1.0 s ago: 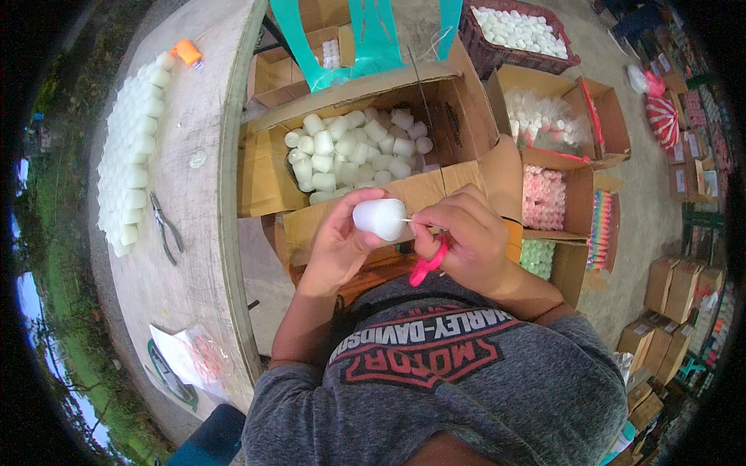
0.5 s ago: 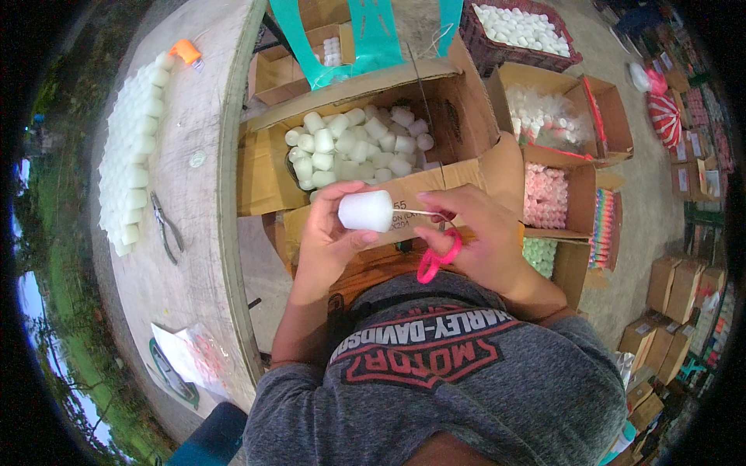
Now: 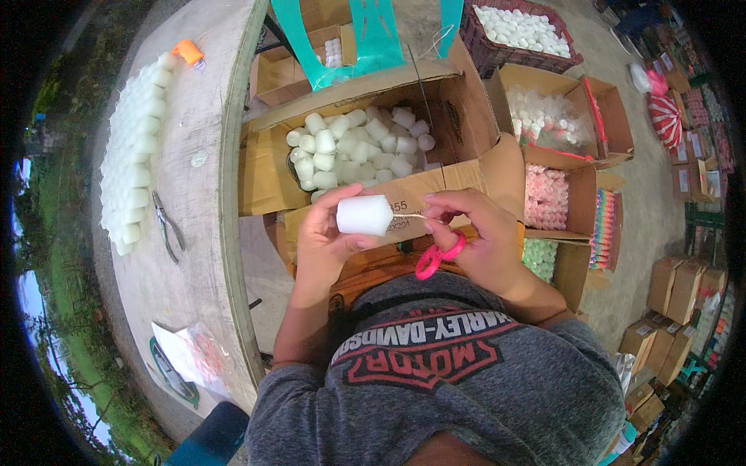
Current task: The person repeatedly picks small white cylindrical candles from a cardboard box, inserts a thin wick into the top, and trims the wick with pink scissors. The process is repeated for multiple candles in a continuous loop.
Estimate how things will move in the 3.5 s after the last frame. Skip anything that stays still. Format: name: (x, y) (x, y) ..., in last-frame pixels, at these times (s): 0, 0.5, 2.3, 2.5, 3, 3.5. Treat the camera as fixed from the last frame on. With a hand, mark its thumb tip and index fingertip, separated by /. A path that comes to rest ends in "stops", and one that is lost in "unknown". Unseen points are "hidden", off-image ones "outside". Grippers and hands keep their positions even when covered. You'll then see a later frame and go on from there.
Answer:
white cylindrical candle: (364, 216) (373, 222) (381, 230) (396, 243) (320, 215) (336, 220)
thin candle wick: (411, 216) (424, 225) (429, 225) (415, 225) (378, 223) (365, 245)
pink scissors: (441, 253) (441, 255) (434, 251) (426, 242) (426, 247) (432, 255)
left hand: (376, 242)/(355, 187) (386, 246)/(363, 196) (401, 248)/(381, 203) (419, 252)/(407, 210) (307, 220)/(314, 181) (323, 208)/(342, 186)
right hand: (428, 226)/(429, 198) (424, 232)/(445, 202) (416, 235)/(435, 214) (404, 252)/(416, 225) (410, 228)/(425, 208) (413, 239)/(427, 197)

